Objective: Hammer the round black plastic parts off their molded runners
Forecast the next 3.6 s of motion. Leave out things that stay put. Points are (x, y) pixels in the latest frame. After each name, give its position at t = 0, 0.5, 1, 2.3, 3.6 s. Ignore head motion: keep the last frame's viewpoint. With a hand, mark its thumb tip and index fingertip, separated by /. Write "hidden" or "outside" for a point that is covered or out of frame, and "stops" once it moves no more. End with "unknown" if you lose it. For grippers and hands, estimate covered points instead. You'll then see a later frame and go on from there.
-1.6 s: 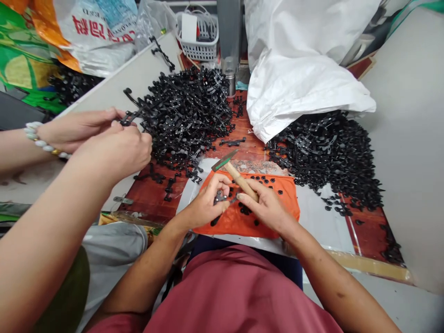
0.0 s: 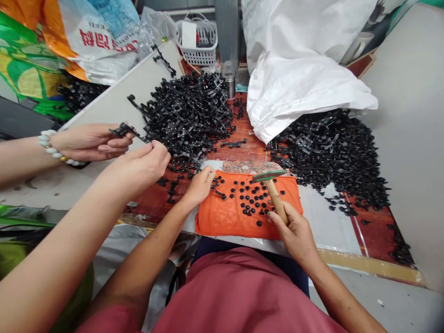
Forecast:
small hammer with wooden handle: (275, 198) (276, 198) (247, 180) (247, 185) (249, 182)
right hand: (270, 212)/(268, 207) (272, 212)/(269, 208) (256, 191)/(249, 174) (255, 193)/(247, 179) (258, 192)/(251, 176)

